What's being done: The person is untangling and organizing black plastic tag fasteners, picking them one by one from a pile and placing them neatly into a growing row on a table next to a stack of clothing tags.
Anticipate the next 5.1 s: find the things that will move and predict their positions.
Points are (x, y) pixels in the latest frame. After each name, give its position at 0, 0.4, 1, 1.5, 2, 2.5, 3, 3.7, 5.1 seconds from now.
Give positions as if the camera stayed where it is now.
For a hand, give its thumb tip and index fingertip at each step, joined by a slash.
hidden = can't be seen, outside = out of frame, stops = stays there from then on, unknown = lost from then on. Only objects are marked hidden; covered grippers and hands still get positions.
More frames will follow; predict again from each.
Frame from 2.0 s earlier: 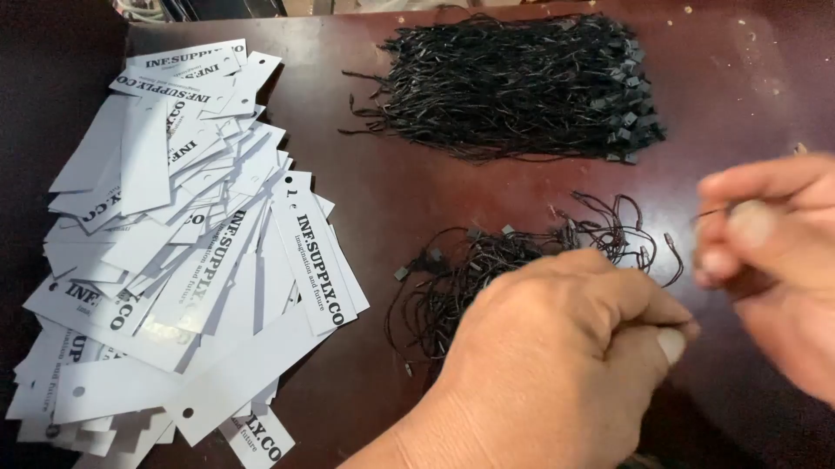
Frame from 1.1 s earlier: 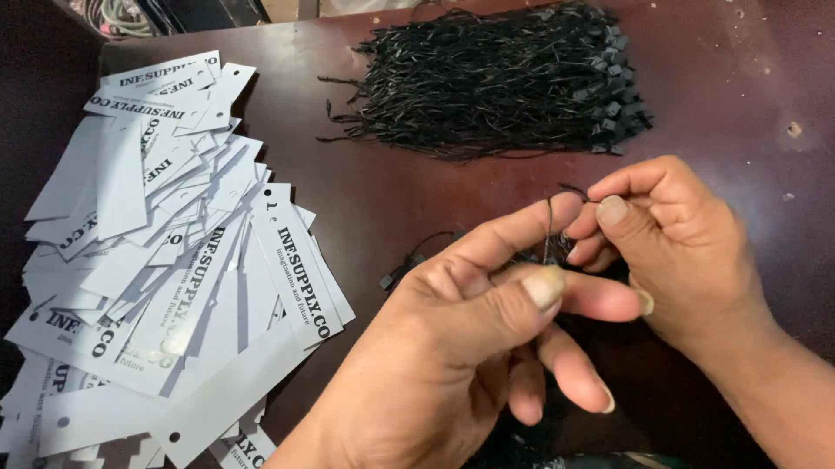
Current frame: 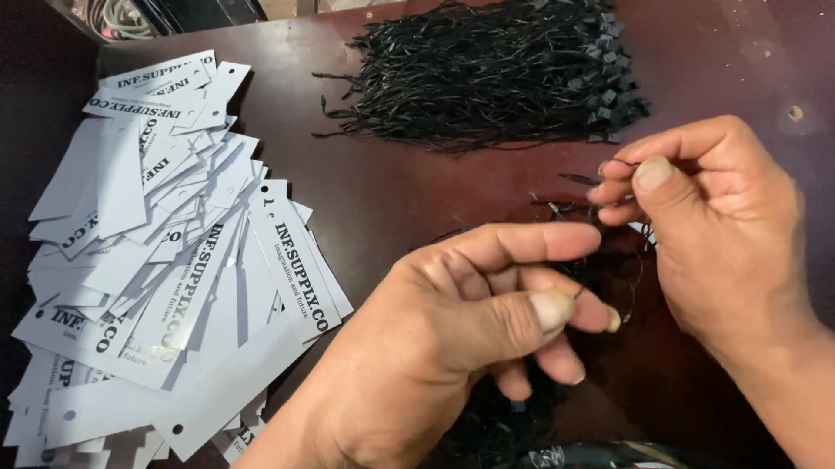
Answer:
black string tag fastener: (594, 228) (536, 203) (475, 174) (498, 201) (504, 115) (512, 74) (502, 72) (500, 53) hidden
left hand: (570, 304)/(594, 244) (472, 205)/(501, 140) (326, 159)/(325, 210) (403, 175)/(408, 186) (361, 127)/(368, 147) (376, 80)/(372, 103) (370, 80)/(372, 91) (370, 62)/(373, 81) (484, 278)/(486, 253)
right hand: (645, 151)/(637, 159) (604, 175)/(591, 181) (610, 172)/(604, 177) (602, 176)/(608, 176) (656, 91)/(665, 86) (654, 60)/(653, 50) (631, 49)/(636, 41) (628, 35)/(627, 29) (630, 284)/(626, 262)

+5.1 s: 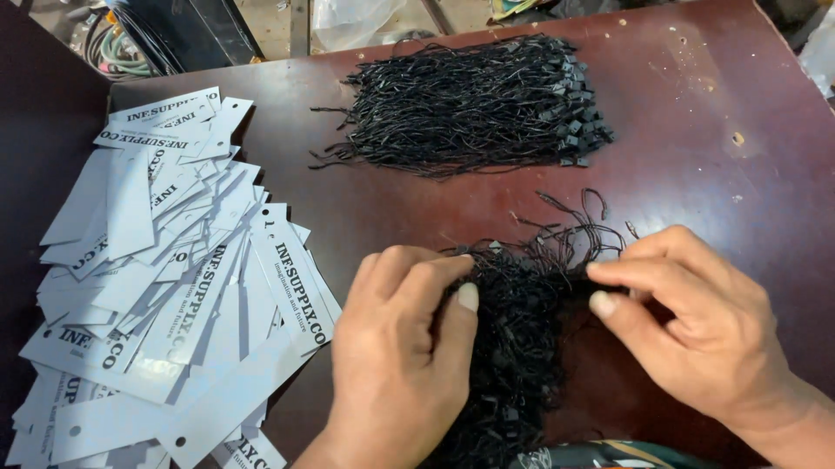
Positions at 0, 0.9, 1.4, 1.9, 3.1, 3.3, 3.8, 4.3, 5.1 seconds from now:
black string tag fastener: hidden (561, 308) (606, 306) hidden (644, 219) (628, 267) (613, 255) (502, 182) (498, 177)
left hand: (468, 287)/(469, 265) (522, 343)/(518, 312) (619, 341)/(604, 304) (601, 350)/(560, 240) (459, 293)/(457, 284) (605, 333)/(531, 190) (494, 293)/(498, 300) (372, 202)/(373, 216) (374, 200)/(367, 212)
right hand: (601, 291)/(595, 272) (598, 311)/(596, 299) (638, 289)/(645, 262) unknown

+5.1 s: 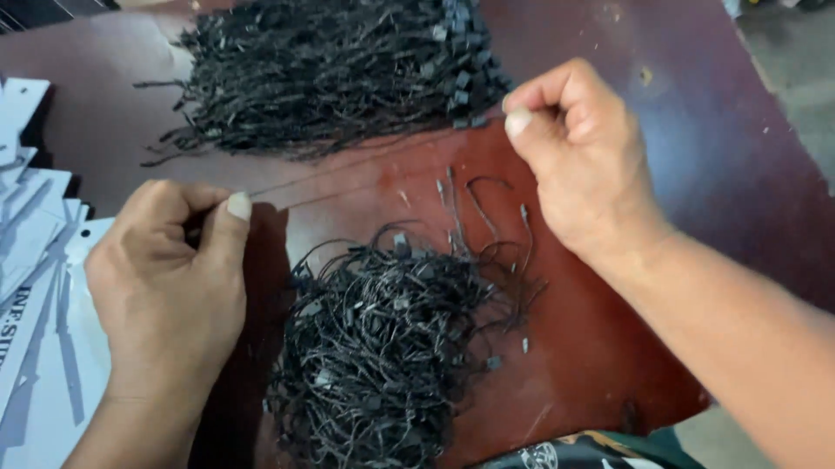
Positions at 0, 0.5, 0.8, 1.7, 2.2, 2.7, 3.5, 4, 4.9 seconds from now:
black string tag fastener: (376, 156) (377, 159) (376, 155) (372, 148) (370, 142) (364, 138) (348, 133) hidden hidden
black string tag fastener: hidden hidden hidden hidden hidden hidden hidden (462, 350) (512, 301)
left hand: (230, 200)/(225, 216) (237, 206)/(235, 218) (238, 205)/(238, 219) (233, 182)/(236, 203) (231, 173)/(236, 192) (230, 151)/(225, 175) (187, 155)/(199, 143) (361, 283)/(363, 262) (488, 324)/(496, 344)
right hand: (517, 117)/(517, 114) (513, 120)/(515, 116) (516, 121)/(514, 117) (507, 115)/(503, 128) (502, 115)/(493, 129) (491, 107)/(487, 118) (563, 160)/(552, 150) (468, 359)/(508, 372) (535, 283)/(522, 265)

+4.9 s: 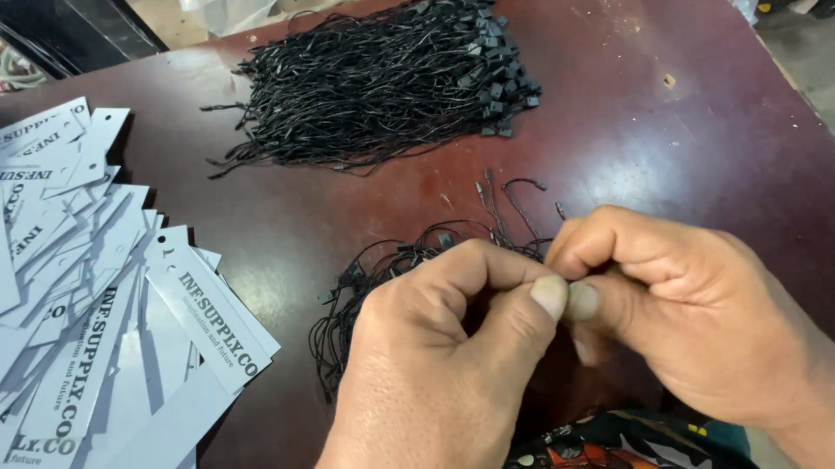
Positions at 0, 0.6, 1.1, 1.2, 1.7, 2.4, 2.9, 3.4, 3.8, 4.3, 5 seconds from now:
black string tag fastener: (564, 281) (545, 273) (518, 222) (457, 218) (410, 154) (400, 153) (399, 142) (397, 137) (394, 140) (411, 145) (411, 145)
left hand: (542, 304)/(551, 323) (617, 347)/(549, 245) (422, 268)/(452, 280) (374, 239)/(401, 246) (279, 187)/(300, 186) (270, 183)/(289, 185) (277, 157)/(287, 163) (284, 153)/(287, 165) (268, 157)/(280, 169) (267, 159)/(281, 140) (415, 266)/(429, 251)
right hand: (585, 264)/(571, 249) (571, 273)/(584, 240) (661, 100)/(665, 96) (621, 118)/(623, 110) (539, 123)/(536, 122) (523, 131)/(516, 131) (514, 116)/(521, 118) (516, 110)/(520, 116) (517, 109)/(518, 115) (595, 174)/(579, 172) (475, 382)/(490, 378)

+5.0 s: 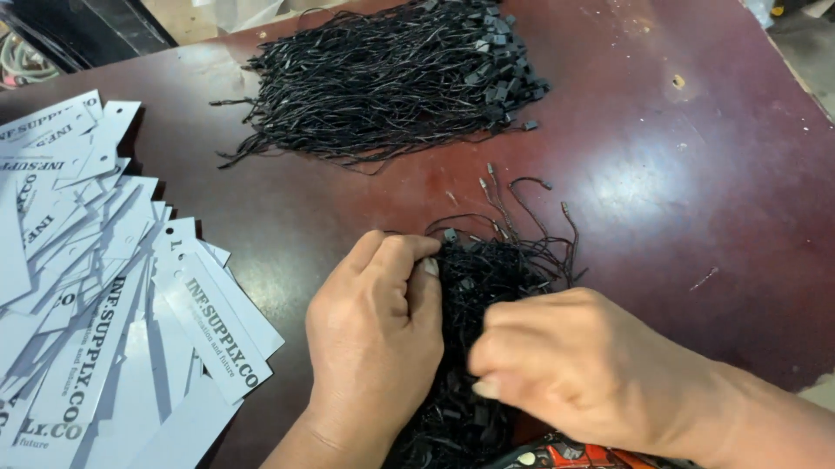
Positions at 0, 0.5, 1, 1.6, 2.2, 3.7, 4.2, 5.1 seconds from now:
black string tag fastener: (470, 371) (520, 281) (506, 197) (422, 163) (443, 201) (416, 149) (413, 142) (427, 151)
left hand: (417, 265)/(432, 250) (534, 322)/(526, 272) (404, 258)/(410, 281) (309, 186)/(307, 195) (323, 236)/(314, 247) (302, 161)/(300, 181) (302, 153)/(295, 168) (431, 287)/(425, 275)
right hand: (475, 382)/(490, 378) (533, 281)/(536, 277) (608, 151)/(618, 129) (536, 144)/(532, 144) (567, 183)/(558, 180) (532, 129)/(534, 135) (525, 113)/(531, 123) (631, 337)/(611, 313)

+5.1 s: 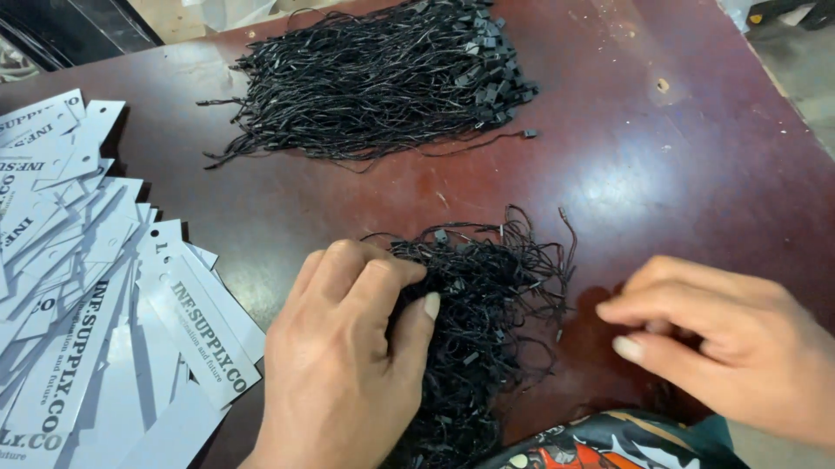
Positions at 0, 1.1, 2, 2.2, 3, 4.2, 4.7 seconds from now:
black string tag fastener: hidden hidden hidden hidden (482, 338) (535, 219) (505, 249)
left hand: (422, 289)/(416, 277) (448, 264)/(432, 253) (388, 278)/(386, 247) (375, 308)/(382, 285) (438, 318)/(442, 300) (431, 285)/(436, 302) (494, 288)/(442, 166)
right hand: (620, 337)/(600, 314) (554, 272)/(547, 235) (544, 286)/(529, 255) (551, 312)/(541, 294) (498, 332)/(515, 337) (637, 151)/(628, 158) (542, 241)/(535, 206)

